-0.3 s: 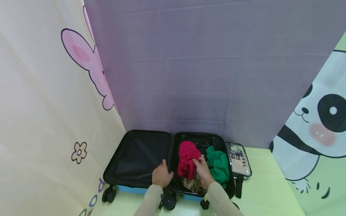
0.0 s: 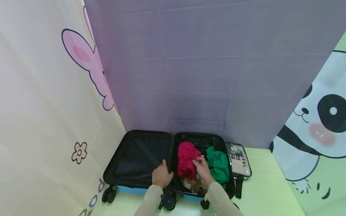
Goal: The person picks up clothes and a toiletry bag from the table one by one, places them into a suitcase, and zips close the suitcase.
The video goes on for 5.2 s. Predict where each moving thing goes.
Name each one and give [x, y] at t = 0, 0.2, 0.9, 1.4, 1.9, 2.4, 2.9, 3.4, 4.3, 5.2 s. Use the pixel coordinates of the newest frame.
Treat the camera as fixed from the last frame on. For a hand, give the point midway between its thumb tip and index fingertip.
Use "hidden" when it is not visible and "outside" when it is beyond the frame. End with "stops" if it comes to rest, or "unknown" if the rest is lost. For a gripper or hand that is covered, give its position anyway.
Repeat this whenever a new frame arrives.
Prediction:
red garment: [188, 160] [186, 158] [190, 154] [192, 154] stops
right hand: [196, 159] [194, 160] [197, 156] [203, 155] [202, 160] [202, 162] [201, 164] [204, 163] [238, 166] [242, 178]

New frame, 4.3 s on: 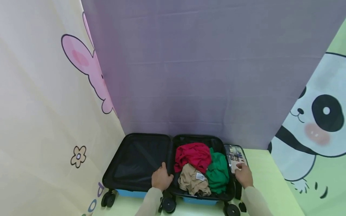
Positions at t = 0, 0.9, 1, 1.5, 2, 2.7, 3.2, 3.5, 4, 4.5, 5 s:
clear toiletry bag with black trim: [237, 161] [237, 161] [237, 161] [237, 161] [238, 162] [238, 164] [239, 164] [241, 166] [243, 168] stops
right hand: [238, 167] [241, 179] [241, 179] [240, 179] [240, 179] [237, 176] [237, 177] [238, 177] [238, 179] [240, 180] [242, 179]

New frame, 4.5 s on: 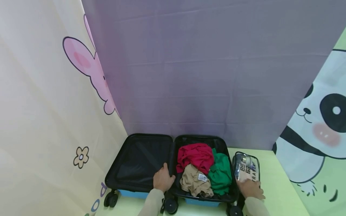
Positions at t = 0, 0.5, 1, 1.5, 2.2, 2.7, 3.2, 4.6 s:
right hand: [243, 182] [246, 181] [248, 183] [250, 183] [250, 184] [249, 185] [249, 185] [252, 184]

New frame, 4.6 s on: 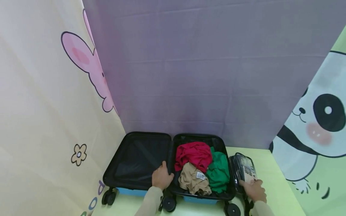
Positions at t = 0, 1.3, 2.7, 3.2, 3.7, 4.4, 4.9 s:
clear toiletry bag with black trim: [244, 171] [246, 170] [247, 164] [246, 163] [243, 159] [241, 155] [236, 154]
right hand: [249, 182] [252, 182] [251, 173] [250, 171] [251, 168] [248, 164] [245, 161]

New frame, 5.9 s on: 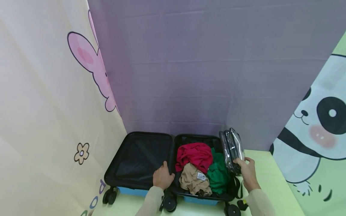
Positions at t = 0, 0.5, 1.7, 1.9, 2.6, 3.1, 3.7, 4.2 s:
clear toiletry bag with black trim: [231, 150] [229, 147] [217, 146] [216, 146] [210, 148] [205, 148] [203, 149] [200, 151]
right hand: [241, 158] [239, 155] [226, 152] [225, 152] [217, 153] [212, 153] [209, 154] [206, 156]

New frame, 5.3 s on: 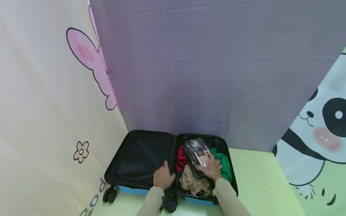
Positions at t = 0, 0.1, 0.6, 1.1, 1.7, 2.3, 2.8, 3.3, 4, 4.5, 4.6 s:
right hand: [204, 159] [203, 159] [204, 159] [205, 162] [207, 169] [205, 165] [205, 165] [206, 165] [235, 176] [235, 181] [235, 181]

